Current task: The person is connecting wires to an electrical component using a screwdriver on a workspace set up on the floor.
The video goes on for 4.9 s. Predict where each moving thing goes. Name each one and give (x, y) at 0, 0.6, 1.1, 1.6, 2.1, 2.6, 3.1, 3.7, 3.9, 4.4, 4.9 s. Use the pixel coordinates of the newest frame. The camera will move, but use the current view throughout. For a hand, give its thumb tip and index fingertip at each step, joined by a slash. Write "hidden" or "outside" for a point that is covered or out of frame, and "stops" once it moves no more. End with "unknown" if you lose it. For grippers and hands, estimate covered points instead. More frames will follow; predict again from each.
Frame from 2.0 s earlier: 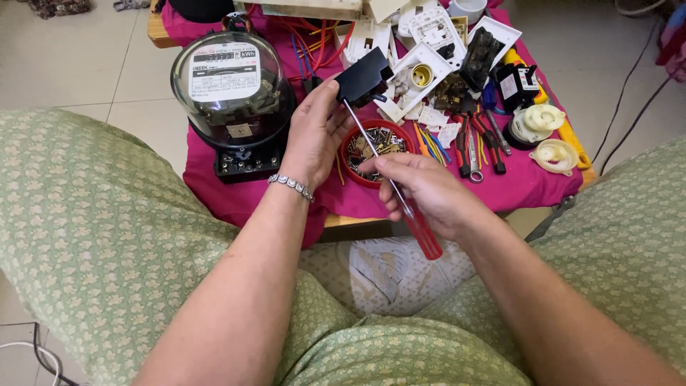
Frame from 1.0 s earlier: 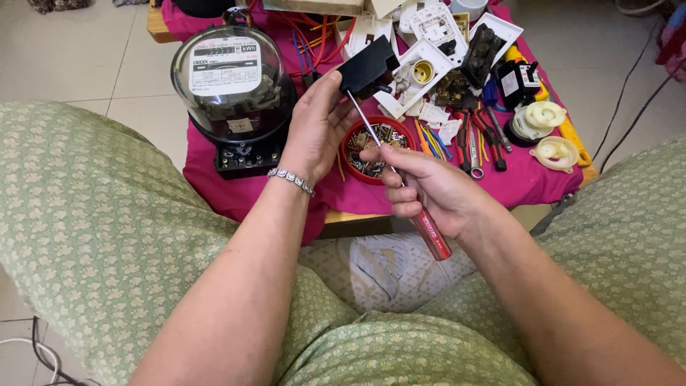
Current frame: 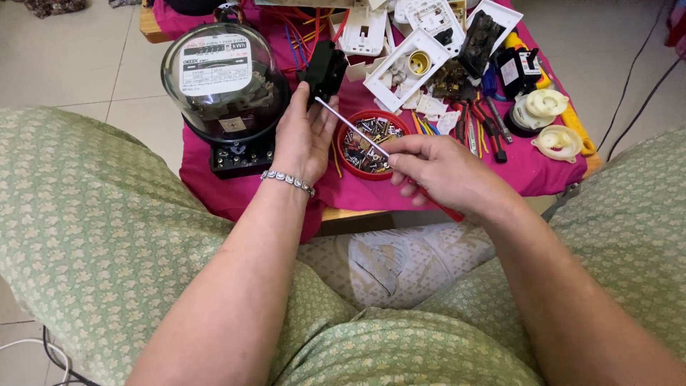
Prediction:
black circuit breaker: (325, 71) (324, 72) (328, 72) (337, 76) (344, 85) (340, 74) (337, 66) (336, 66) (339, 75) stops
left hand: (305, 80)/(309, 91) (305, 80)/(310, 92) (308, 79)/(311, 90) (318, 80)/(320, 84) (326, 89)/(325, 82) (320, 78)/(321, 71) (307, 77)/(320, 64) (307, 78)/(314, 73) (312, 82)/(320, 83) (309, 79)/(319, 89) (311, 73)/(313, 89)
right hand: (396, 163)/(386, 152) (401, 164)/(393, 150) (403, 163)/(397, 153) (402, 163)/(397, 154) (409, 166)/(399, 156) (397, 160)/(396, 154) (390, 157)/(370, 160) (398, 160)/(389, 161) stops

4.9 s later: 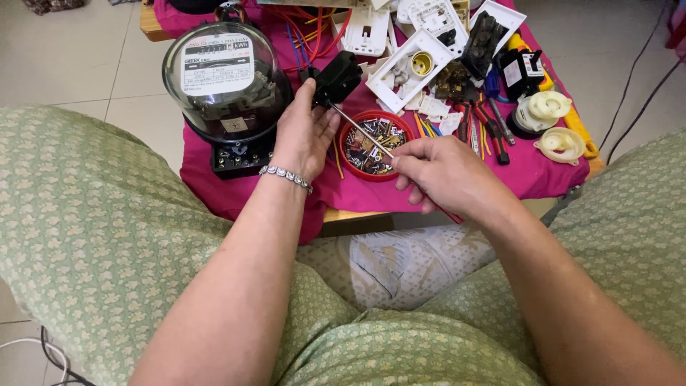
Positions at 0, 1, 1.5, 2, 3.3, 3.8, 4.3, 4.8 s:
black circuit breaker: (337, 78) (334, 71) (331, 63) (332, 71) (336, 69) (344, 67) (345, 65) (340, 53)
left hand: (312, 75)/(314, 91) (309, 75)/(316, 89) (309, 73)/(314, 83) (306, 83)/(321, 85) (315, 75)/(317, 77) (321, 73)/(321, 73) (320, 73)/(322, 70) (307, 70)/(317, 62)
right hand: (400, 164)/(394, 163) (399, 158)/(392, 158) (394, 150)/(377, 157) (390, 161)/(377, 166) (400, 162)/(386, 157) (394, 160)/(382, 159) (399, 160)/(392, 153) (391, 157)/(371, 157)

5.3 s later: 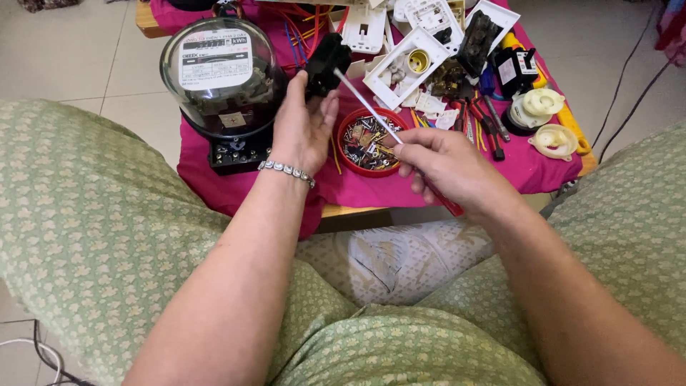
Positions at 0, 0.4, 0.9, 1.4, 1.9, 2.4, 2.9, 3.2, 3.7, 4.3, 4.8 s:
red-handled screwdriver: (400, 143) (393, 155) (395, 153) (398, 150) (395, 158) (426, 130) (438, 117) (434, 121) (429, 128) (419, 130) (423, 125)
black circuit breaker: (327, 64) (328, 71) (337, 75) (341, 75) (343, 70) (337, 74) (389, 106) (388, 106) (398, 89) (367, 104) (397, 115)
left hand: (300, 75)/(315, 77) (305, 82)/(316, 95) (314, 75)/(317, 88) (321, 77)/(321, 85) (322, 72)/(325, 79) (312, 76)/(324, 90) (361, 90)/(356, 114) (361, 75)/(362, 106) (396, 92)/(393, 85) (368, 88)/(365, 99) (403, 117)/(389, 132)
right hand: (402, 153)/(390, 151) (399, 165)/(389, 145) (402, 163)/(391, 147) (404, 160)/(395, 146) (395, 152)/(376, 149) (419, 124)/(412, 126) (423, 111)/(423, 110) (418, 116)/(419, 117) (411, 118)/(414, 126) (403, 130)/(401, 122) (395, 144)/(413, 130)

